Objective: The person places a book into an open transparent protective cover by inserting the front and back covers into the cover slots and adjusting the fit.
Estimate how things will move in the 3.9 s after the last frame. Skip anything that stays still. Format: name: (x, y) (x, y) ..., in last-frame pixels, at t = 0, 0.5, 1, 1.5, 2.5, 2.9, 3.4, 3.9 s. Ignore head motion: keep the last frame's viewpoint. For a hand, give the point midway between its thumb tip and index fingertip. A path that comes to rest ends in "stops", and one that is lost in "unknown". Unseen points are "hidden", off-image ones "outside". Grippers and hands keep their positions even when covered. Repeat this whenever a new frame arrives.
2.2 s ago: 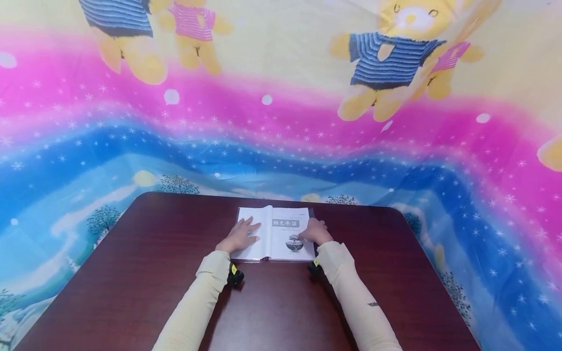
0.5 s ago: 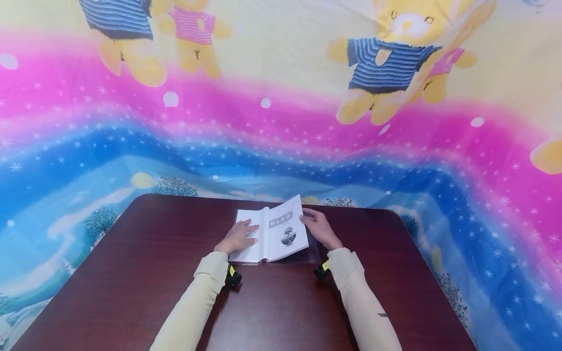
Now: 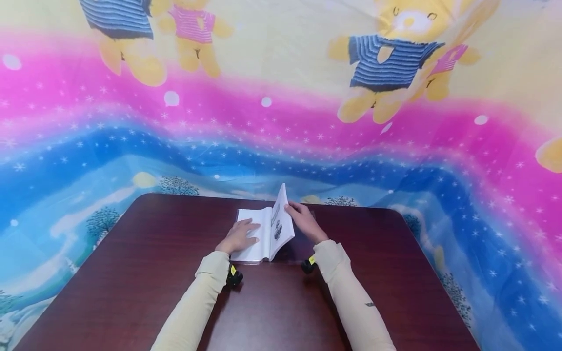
green paperback book: (268, 231) (265, 231) (260, 232) stops
left hand: (261, 233) (256, 230) (243, 211) (236, 205) (233, 207) (233, 207) (233, 210) (238, 215)
right hand: (287, 203) (278, 203) (275, 205) (274, 207) (272, 210) (272, 213) (272, 217) (275, 219)

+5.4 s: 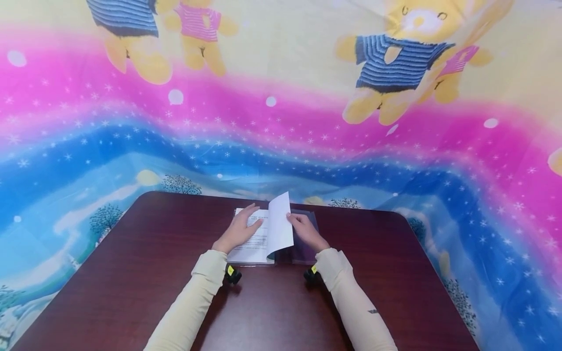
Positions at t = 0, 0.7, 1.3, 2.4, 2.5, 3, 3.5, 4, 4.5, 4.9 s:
left hand: (263, 214) (285, 211) (288, 214) (286, 223) (286, 224) (287, 229) (287, 233) (289, 233) stops
right hand: (286, 218) (291, 219) (295, 230) (299, 242) unknown

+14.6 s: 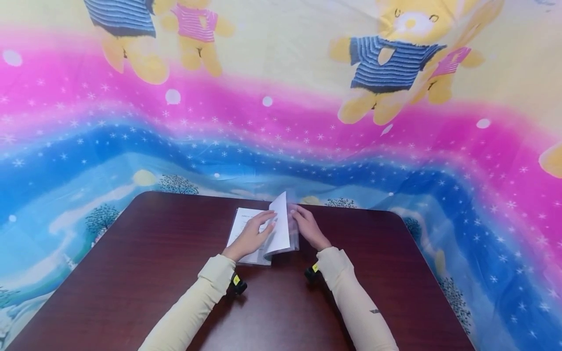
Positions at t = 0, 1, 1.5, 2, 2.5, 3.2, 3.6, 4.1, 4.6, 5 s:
green paperback book: (264, 233) (255, 231) (251, 233) (254, 235) (268, 239) (274, 240) (275, 239) (275, 240) (275, 235) (274, 230)
transparent plastic book cover: (292, 231) (255, 231) (250, 233) (253, 235) (267, 239) (273, 240) (274, 239) (274, 240) (274, 235) (273, 230)
left hand: (278, 219) (249, 214) (234, 225) (235, 237) (249, 250) (256, 252) (253, 251) (258, 251) (259, 244) (266, 236)
right hand: (293, 207) (276, 214) (272, 225) (271, 232) (285, 230) (299, 224) (296, 223) (297, 226) (295, 219) (294, 215)

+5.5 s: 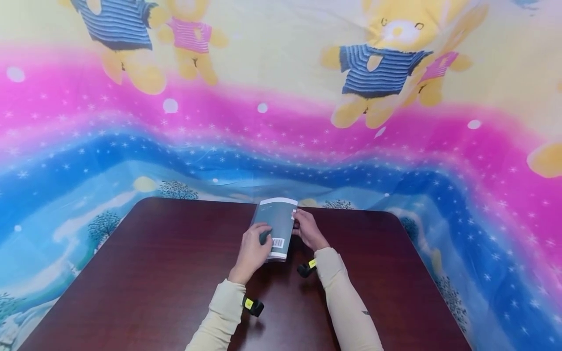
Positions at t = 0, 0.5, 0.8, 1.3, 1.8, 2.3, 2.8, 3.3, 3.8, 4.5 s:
green paperback book: (273, 228) (266, 227) (264, 226) (272, 225) (276, 208) (274, 218) (272, 216) (273, 224) (274, 232) (276, 234)
transparent plastic book cover: (273, 228) (266, 227) (264, 226) (272, 225) (276, 208) (274, 218) (272, 216) (273, 224) (274, 232) (276, 234)
left hand: (274, 232) (283, 233) (281, 234) (281, 229) (276, 225) (267, 213) (258, 211) (257, 222) (258, 230) (261, 236)
right hand: (292, 214) (288, 211) (287, 213) (290, 211) (285, 211) (290, 219) (288, 222) (294, 225) (294, 228) (296, 231)

